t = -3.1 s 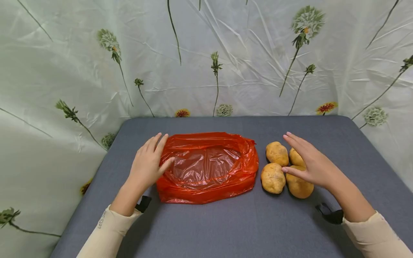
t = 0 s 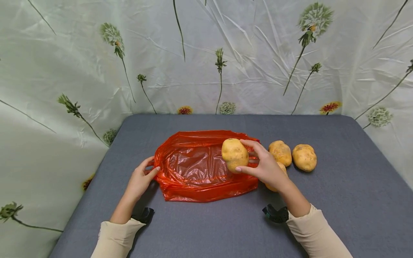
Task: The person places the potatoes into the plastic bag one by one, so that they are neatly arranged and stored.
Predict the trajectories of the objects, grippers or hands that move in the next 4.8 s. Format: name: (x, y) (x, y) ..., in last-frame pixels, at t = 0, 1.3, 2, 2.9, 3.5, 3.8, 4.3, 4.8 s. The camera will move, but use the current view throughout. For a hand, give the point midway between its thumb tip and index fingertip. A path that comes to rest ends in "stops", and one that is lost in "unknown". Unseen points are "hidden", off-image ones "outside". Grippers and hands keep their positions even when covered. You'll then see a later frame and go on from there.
yellow potato: (235, 155) (182, 159) (179, 162) stops
right hand: (237, 156) (181, 157) (177, 159) (188, 149) (208, 152) (224, 154) (248, 159) (268, 164)

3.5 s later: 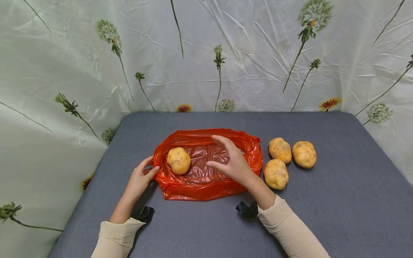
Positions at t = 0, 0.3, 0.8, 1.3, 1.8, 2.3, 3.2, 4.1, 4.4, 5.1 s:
yellow potato: (276, 174) (276, 174) (276, 174) (276, 174) (276, 174) (276, 175) (273, 167) (235, 152) (216, 153) (200, 155)
right hand: (208, 150) (224, 152) (247, 156) (268, 162) (278, 169) (278, 173) (277, 166) (236, 151) (216, 151) (199, 152)

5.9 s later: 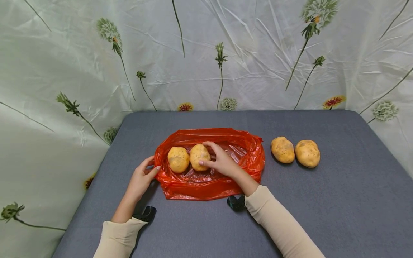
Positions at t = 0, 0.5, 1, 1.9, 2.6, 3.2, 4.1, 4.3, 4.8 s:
yellow potato: (307, 153) (307, 153) (307, 153) (307, 153) (307, 153) (306, 153) (308, 147) (304, 145) (283, 141)
right hand: (199, 153) (207, 147) (227, 142) (271, 143) (305, 142) (314, 148) (313, 144) (309, 142) (287, 139)

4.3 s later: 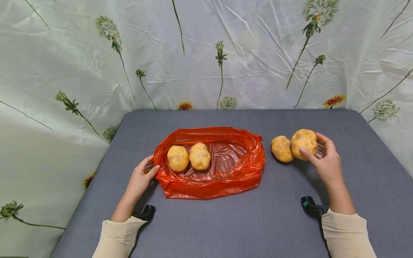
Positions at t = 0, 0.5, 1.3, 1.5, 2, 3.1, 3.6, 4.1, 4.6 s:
yellow potato: (304, 144) (283, 141) (239, 143) (229, 147) (219, 152) (217, 155) stops
right hand: (309, 141) (288, 138) (240, 141) (229, 144) (218, 148) (219, 147) (234, 140) (258, 137) (279, 138)

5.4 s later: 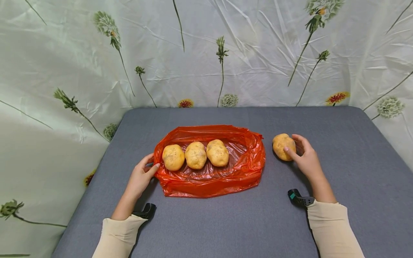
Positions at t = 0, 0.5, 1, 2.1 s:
yellow potato: (284, 147) (284, 147) (280, 142) (243, 148)
right hand: (289, 142) (287, 143) (285, 140) (244, 146)

